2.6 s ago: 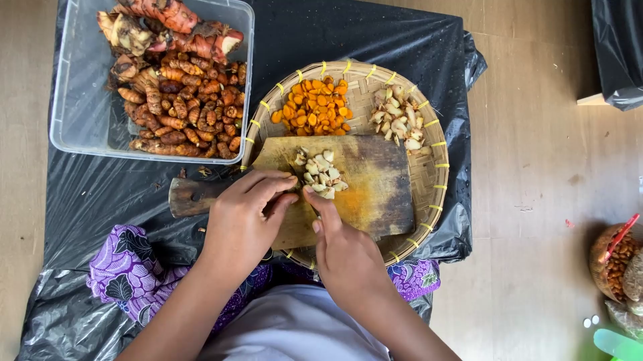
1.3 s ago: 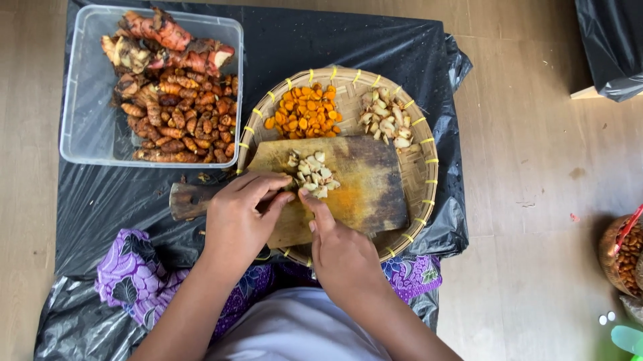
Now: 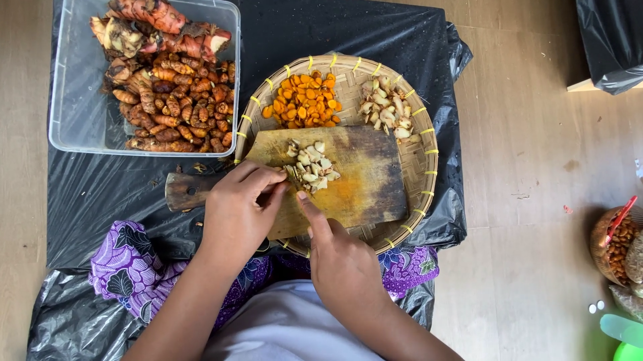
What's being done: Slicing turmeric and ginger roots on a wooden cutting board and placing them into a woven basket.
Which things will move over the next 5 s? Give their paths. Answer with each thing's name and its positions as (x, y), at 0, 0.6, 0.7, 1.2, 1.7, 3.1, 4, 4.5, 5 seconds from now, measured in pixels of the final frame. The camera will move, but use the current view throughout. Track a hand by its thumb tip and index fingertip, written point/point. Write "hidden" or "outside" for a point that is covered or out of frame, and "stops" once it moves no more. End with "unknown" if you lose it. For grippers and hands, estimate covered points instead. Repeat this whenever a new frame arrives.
small knife with brown wooden handle: (304, 205) (307, 203) (309, 202) (304, 192) (309, 201) (318, 212) (302, 195) (312, 215) (311, 212)
right hand: (319, 241)/(308, 193) (322, 235)/(310, 190) (320, 225)/(313, 187) (310, 205)/(300, 178) (317, 220)/(312, 186) (327, 233)/(319, 199) (308, 214)/(298, 183) (317, 231)/(313, 195) (314, 229)/(310, 193)

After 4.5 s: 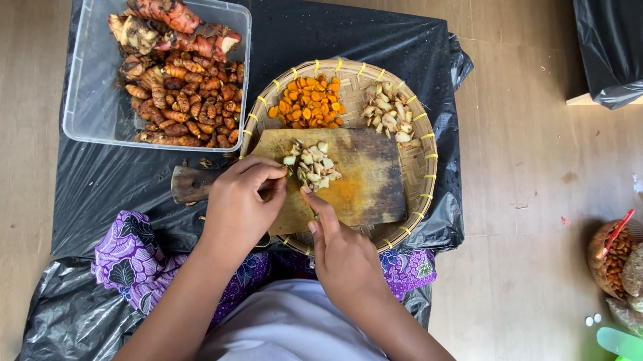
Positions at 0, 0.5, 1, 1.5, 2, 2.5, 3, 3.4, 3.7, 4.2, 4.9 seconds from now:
small knife with brown wooden handle: (312, 210) (311, 208) (316, 215) (307, 203) (306, 206) (310, 212) (304, 202) (314, 214) (309, 212) (308, 214) (287, 213)
left hand: (280, 185)/(281, 174) (280, 185)/(281, 178) (280, 185)/(281, 178) (280, 186)/(280, 180) (280, 186)/(279, 181) (276, 187)/(278, 181) (282, 179)/(280, 182) (275, 186)/(278, 180) (272, 188)/(278, 183) (272, 186)/(276, 181) (250, 185)/(262, 168)
right hand: (316, 226)/(314, 191) (313, 224)/(311, 189) (322, 230)/(317, 199) (313, 226)/(308, 188) (310, 229)/(306, 193) (316, 229)/(311, 193) (309, 213)/(299, 188) (319, 231)/(311, 194) (313, 226)/(308, 190) (312, 231)/(307, 196) (297, 231)/(287, 200)

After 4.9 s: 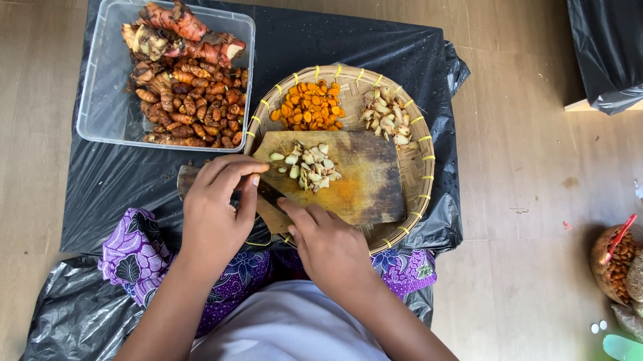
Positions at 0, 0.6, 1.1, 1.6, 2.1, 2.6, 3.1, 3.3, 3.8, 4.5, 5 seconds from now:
handful of pale ginger slices: (311, 166) (311, 166) (317, 170) (335, 170) (378, 101) (386, 103) (386, 109) stops
few loose ginger slices: hidden hidden hidden hidden (344, 183) (344, 183) (344, 183) (344, 183) (344, 183) (330, 192) (334, 198)
left hand: (251, 184)/(262, 167) (289, 180)/(297, 150) (301, 185)/(302, 152) (330, 162)/(332, 135) (354, 125)/(356, 104) (365, 114)/(368, 93) (364, 98)/(382, 88) (355, 104)/(380, 102) (337, 160)/(342, 161) (309, 202)/(313, 196) (319, 205)/(321, 206)
right hand: (296, 228)/(286, 198) (325, 204)/(340, 151) (329, 185)/(327, 150) (357, 164)/(355, 132) (387, 113)/(381, 93) (399, 97)/(394, 76) (405, 91)/(395, 80) (409, 124)/(396, 129) (410, 153)/(390, 145) (365, 198)/(336, 186) (341, 218)/(332, 176)

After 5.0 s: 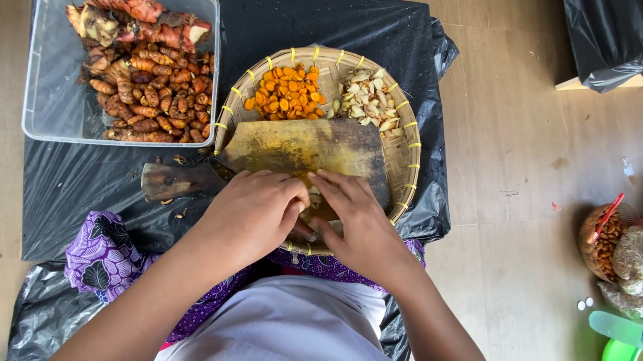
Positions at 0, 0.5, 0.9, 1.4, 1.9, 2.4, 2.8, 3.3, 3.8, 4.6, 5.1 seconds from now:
few loose ginger slices: (313, 198) (320, 198) (324, 212) (338, 207) (390, 117) hidden hidden hidden hidden hidden hidden
left hand: (296, 206)/(299, 207) (300, 207)/(304, 186) (310, 221)/(308, 205) (326, 205)/(317, 209) (377, 112)/(373, 122) (367, 120)/(375, 115) (332, 197)/(327, 198) (327, 200)/(329, 191) (337, 136)/(332, 112) (348, 119)/(361, 104) (329, 117)/(337, 114)
right hand: (320, 220)/(308, 176) (327, 225)/(316, 184) (329, 224)/(325, 206) (346, 205)/(341, 203) (409, 123)/(399, 110) (409, 150)/(397, 141) (349, 214)/(342, 225) (339, 221)/(347, 226) (405, 122)/(399, 115) (403, 114)/(393, 100) (395, 130)/(375, 113)

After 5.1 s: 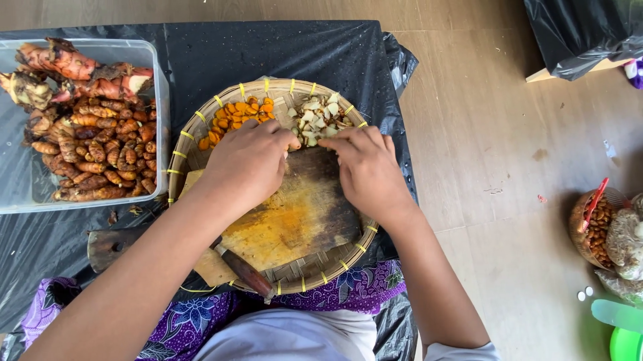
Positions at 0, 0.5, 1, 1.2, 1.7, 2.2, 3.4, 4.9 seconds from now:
large knobby pale ginger root: (27, 90) (27, 90) (27, 90) (27, 90) (27, 90) (27, 90) (27, 90) outside
left hand: (277, 154)/(288, 148) (285, 136)/(302, 115) (269, 138)/(284, 116) (273, 135)/(288, 112) (265, 157)/(291, 141) (227, 220)/(241, 196) (11, 145)/outside outside
right hand: (348, 158)/(325, 143) (370, 138)/(341, 120) (370, 136)/(341, 114) (369, 139)/(336, 115) (381, 144)/(341, 136) (267, 246)/(249, 225) (111, 113)/(73, 67) (107, 103)/(83, 47)

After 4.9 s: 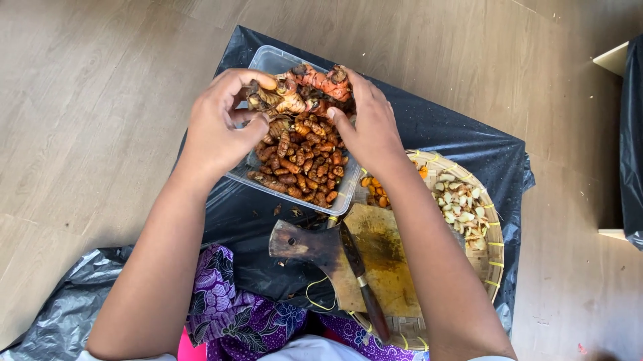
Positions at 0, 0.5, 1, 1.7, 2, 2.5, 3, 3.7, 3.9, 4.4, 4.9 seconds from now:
small knife with brown wooden handle: (362, 280) (362, 280) (362, 280) (362, 280) (362, 280) (394, 291) (371, 303) (364, 289) (363, 284) (375, 280) (379, 285)
large knobby pale ginger root: (278, 97) (299, 114) (333, 128) (332, 184) (327, 239) (341, 258) (351, 264) (355, 263) (356, 257) (360, 255) (360, 265)
left hand: (260, 121)/(271, 88) (287, 129)/(286, 62) (293, 164)/(309, 73) (317, 225)/(323, 166) (323, 264)/(332, 213) (335, 278)/(346, 235) (343, 288)/(354, 243) (351, 289)/(366, 250) (353, 281)/(362, 244) (359, 281)/(363, 240) (364, 291)/(371, 243)
right hand: (337, 114)/(348, 70) (329, 139)/(338, 82) (344, 140)/(341, 105) (349, 186)/(346, 171) (355, 302)/(372, 246) (404, 306)/(395, 260) (377, 314)/(393, 252) (367, 301)/(369, 269) (364, 295)/(367, 269) (374, 290)/(378, 264) (386, 294)/(378, 262)

